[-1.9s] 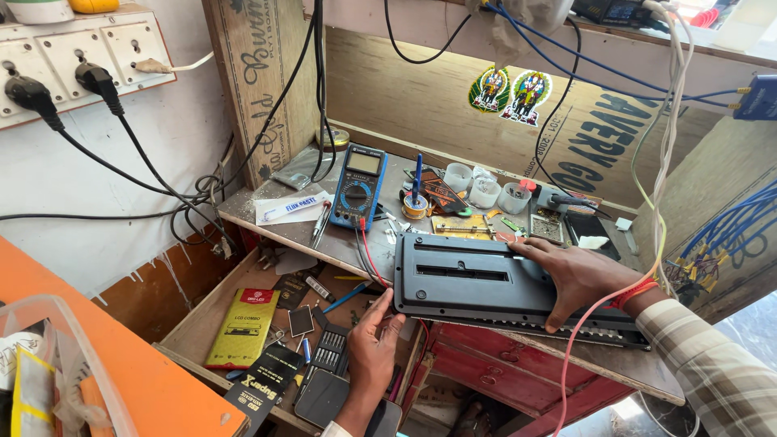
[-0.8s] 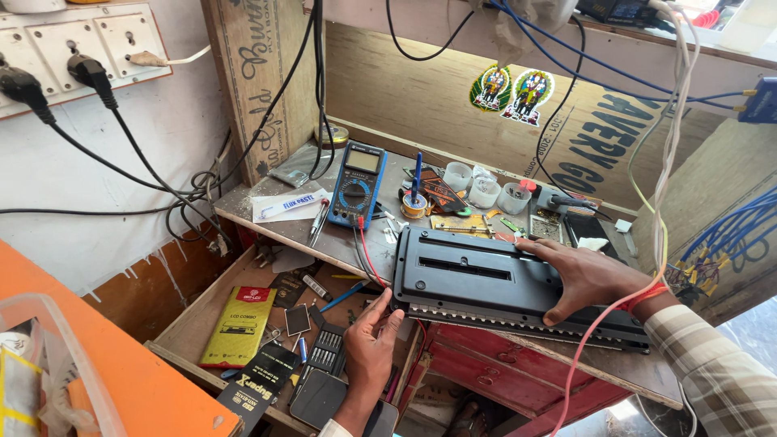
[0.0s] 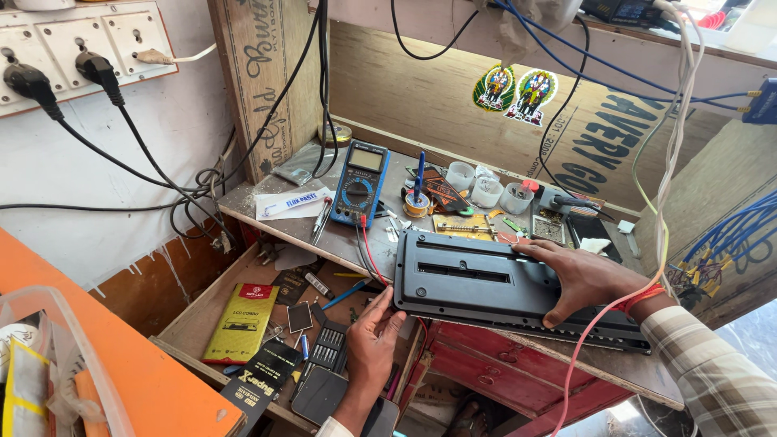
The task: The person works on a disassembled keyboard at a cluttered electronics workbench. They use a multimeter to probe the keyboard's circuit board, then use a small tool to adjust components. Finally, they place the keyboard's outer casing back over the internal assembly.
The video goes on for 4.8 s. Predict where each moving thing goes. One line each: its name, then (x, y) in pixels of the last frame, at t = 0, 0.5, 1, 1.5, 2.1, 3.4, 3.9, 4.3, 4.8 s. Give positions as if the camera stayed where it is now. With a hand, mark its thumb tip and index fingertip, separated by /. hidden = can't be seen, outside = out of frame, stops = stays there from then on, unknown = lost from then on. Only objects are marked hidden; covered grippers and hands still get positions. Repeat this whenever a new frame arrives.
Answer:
left hand: (404, 313)/(390, 286) (396, 293)/(397, 280) (400, 292)/(395, 280) (396, 291)/(398, 283) (394, 291)/(395, 280) (388, 293)/(399, 283) (396, 294)/(398, 282) stops
right hand: (550, 326)/(514, 243) (552, 327)/(513, 245) (554, 328)/(521, 243) (554, 329)/(520, 245) (557, 330)/(519, 247) (553, 329)/(517, 247) (553, 334)/(516, 249) (550, 296)/(546, 244) (637, 334)/(642, 335)

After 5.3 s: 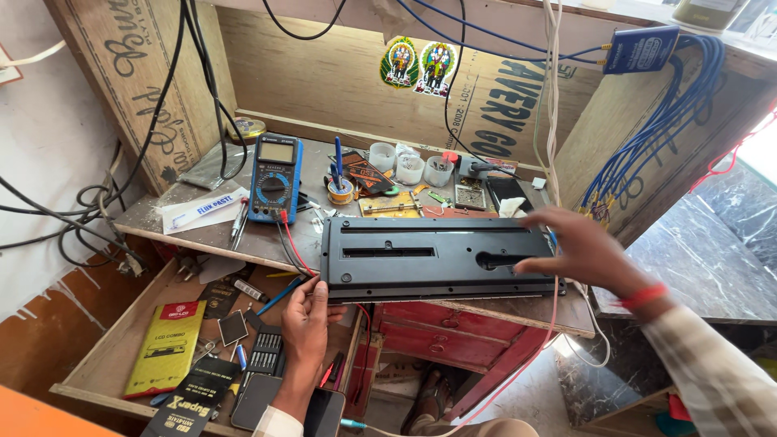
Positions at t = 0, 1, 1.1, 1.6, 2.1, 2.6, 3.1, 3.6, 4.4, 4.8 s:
black keyboard back cover: (442, 257) (429, 238) (414, 250) (343, 369) (356, 320) (330, 271) (316, 256) (422, 218) (441, 255) (441, 253)
left hand: (322, 281)/(326, 274) (297, 290)/(307, 279) (279, 292)/(298, 287) (282, 303)/(321, 296) (288, 355)/(345, 329) (377, 340)/(375, 302) (352, 329)/(368, 297) (261, 291)/(265, 283) (321, 281)/(323, 272) (325, 281)/(323, 272)
right hand: (521, 271)/(525, 223) (467, 291)/(426, 199) (466, 300)/(418, 206) (454, 382)/(361, 307) (425, 297)/(404, 207) (381, 385)/(380, 224) (378, 340)/(360, 209) (473, 277)/(442, 190) (497, 299)/(445, 225) (494, 296)/(443, 223)

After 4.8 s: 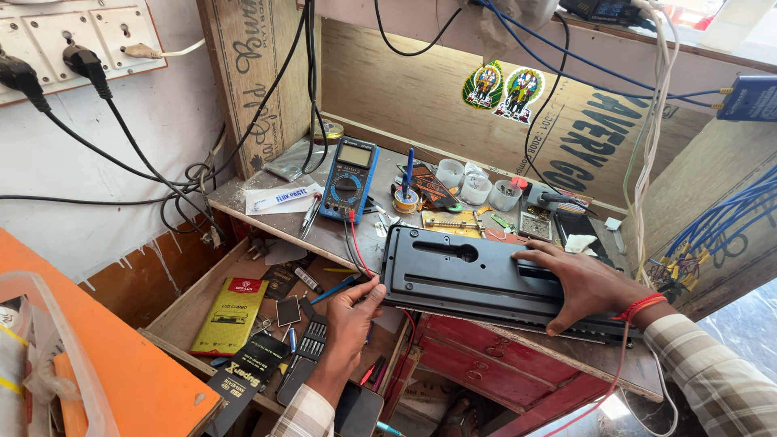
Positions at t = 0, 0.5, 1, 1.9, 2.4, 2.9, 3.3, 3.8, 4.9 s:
left hand: (382, 287)/(380, 277) (379, 286)/(380, 277) (381, 289)/(380, 279) (381, 281)/(395, 292) (401, 277)/(403, 295) (397, 276)/(404, 291) (388, 265)/(394, 297) (390, 263)/(392, 296) (354, 328)/(349, 332)
right hand: (554, 335)/(509, 251) (547, 335)/(506, 250) (545, 337)/(507, 255) (598, 309)/(571, 254) (587, 280)/(572, 254) (595, 297)/(573, 264) (575, 271)/(577, 275) (568, 311)/(569, 269) (550, 307)/(564, 269)

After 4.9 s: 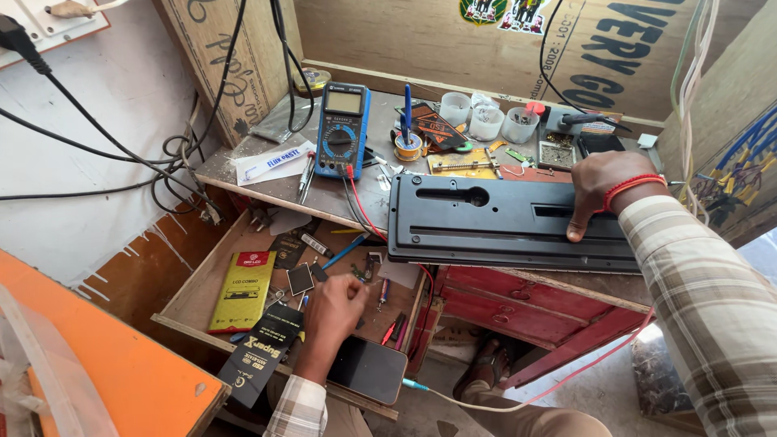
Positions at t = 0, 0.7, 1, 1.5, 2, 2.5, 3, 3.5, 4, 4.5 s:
left hand: (369, 287)/(364, 292) (381, 307)/(374, 303) (377, 303)/(372, 303) (345, 273)/(354, 259) (336, 264)/(339, 248) (392, 297)/(405, 299) (420, 293)/(427, 298) (406, 292)/(411, 294) (380, 294)/(394, 296) (436, 305)/(443, 297)

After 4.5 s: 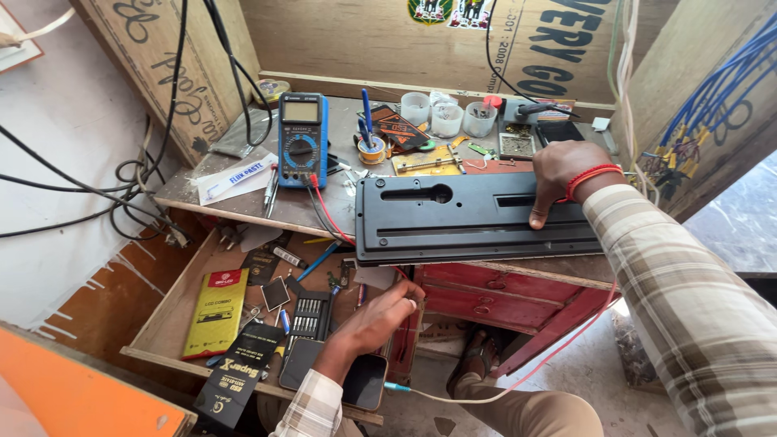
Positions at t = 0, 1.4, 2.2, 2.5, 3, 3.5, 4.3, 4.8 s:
left hand: (409, 303)/(418, 295) (348, 300)/(349, 297) (353, 303)/(352, 301) (353, 302)/(351, 302) (358, 308)/(351, 305) (354, 297)/(348, 294) (413, 196)/(405, 181) (451, 207)/(447, 171)
right hand: (541, 230)/(555, 189) (541, 231)/(555, 189) (540, 229)/(557, 193) (540, 231)/(556, 191) (540, 230)/(557, 189) (541, 231)/(559, 189) (516, 172)/(531, 155) (442, 201)/(451, 197)

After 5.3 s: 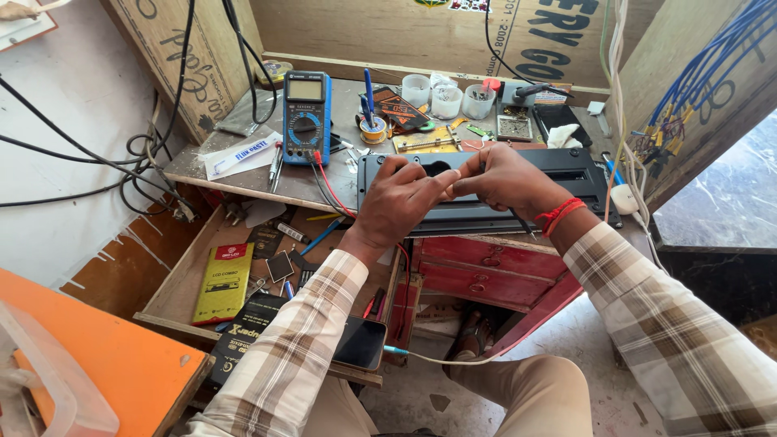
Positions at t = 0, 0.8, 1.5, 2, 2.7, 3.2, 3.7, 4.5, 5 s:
small black screwdriver: (517, 217) hidden hidden hidden (466, 164) (465, 167) (429, 197) stops
left hand: (451, 198)/(458, 170) (406, 233)/(394, 169) (397, 236)/(407, 190) (396, 236)/(407, 192) (399, 239)/(409, 193) (414, 247)/(408, 193) stops
right hand: (448, 192)/(453, 195) (421, 216)/(422, 211) (421, 227)/(422, 221) (416, 223)/(420, 217) (465, 134)/(460, 135) (468, 160)/(471, 124) (430, 193)/(431, 176) stops

